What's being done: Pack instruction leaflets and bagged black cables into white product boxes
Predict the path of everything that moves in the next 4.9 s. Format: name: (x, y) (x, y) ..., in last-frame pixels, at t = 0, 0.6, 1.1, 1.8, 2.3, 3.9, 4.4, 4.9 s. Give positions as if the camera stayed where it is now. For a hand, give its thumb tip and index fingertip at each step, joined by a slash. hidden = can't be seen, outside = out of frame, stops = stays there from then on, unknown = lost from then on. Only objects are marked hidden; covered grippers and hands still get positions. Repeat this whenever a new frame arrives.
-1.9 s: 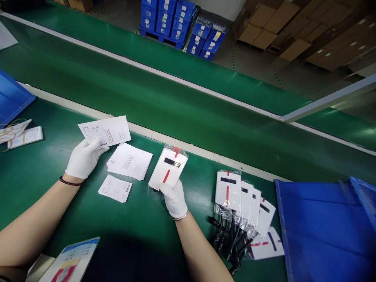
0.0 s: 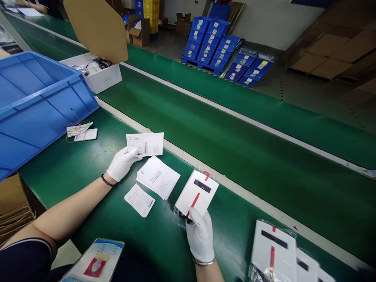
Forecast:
white instruction leaflet with small card: (146, 144) (145, 144) (144, 145) (144, 144) (144, 145) (153, 100) stops
white product box with brown lid: (94, 73) (94, 73) (94, 73) (94, 73) (94, 73) hidden (158, 114) (157, 113)

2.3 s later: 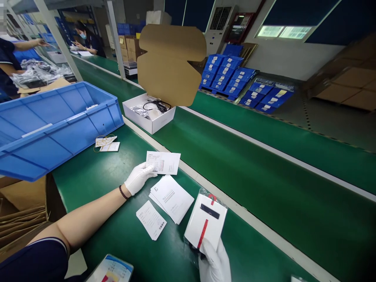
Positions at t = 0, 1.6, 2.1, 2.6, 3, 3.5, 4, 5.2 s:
white instruction leaflet with small card: (163, 163) (236, 196) stops
bagged black cable with white card: (206, 221) hidden hidden hidden (187, 129) (203, 134) hidden hidden
white product box with brown lid: (150, 113) hidden (183, 136) (181, 137) (192, 138) (204, 144) (220, 155) (244, 203)

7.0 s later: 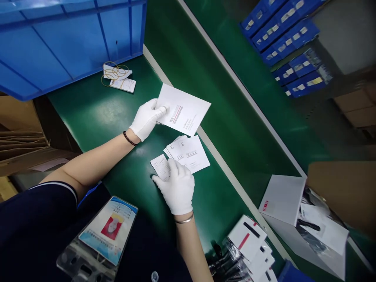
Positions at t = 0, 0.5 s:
right hand: (155, 177)/(170, 161) (162, 172)/(169, 162)

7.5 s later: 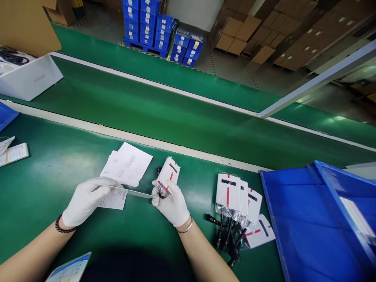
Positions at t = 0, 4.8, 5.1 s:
bagged black cable with white card: (167, 177) (128, 106) hidden
white product box with brown lid: (28, 74) (129, 112) (130, 135)
left hand: (112, 186)/(114, 186) (122, 116)/(109, 101) (94, 140)/(89, 121)
right hand: (169, 180)/(155, 183) (124, 111)/(128, 103) (125, 131)/(130, 130)

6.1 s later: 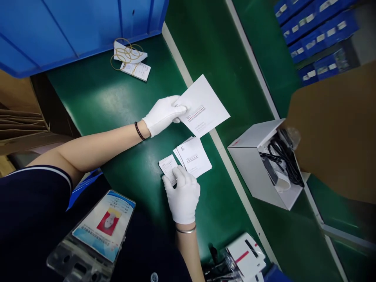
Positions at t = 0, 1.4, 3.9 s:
white instruction leaflet: (201, 107) (206, 118) (195, 165)
small white printed card: (169, 167) (204, 166) (193, 165)
bagged black cable with white card: (245, 255) (245, 255) (297, 248)
left hand: (188, 108)/(186, 108) (194, 121)/(194, 124) (196, 159)/(205, 166)
right hand: (165, 176)/(174, 170) (209, 178)/(210, 169) (268, 236)/(251, 213)

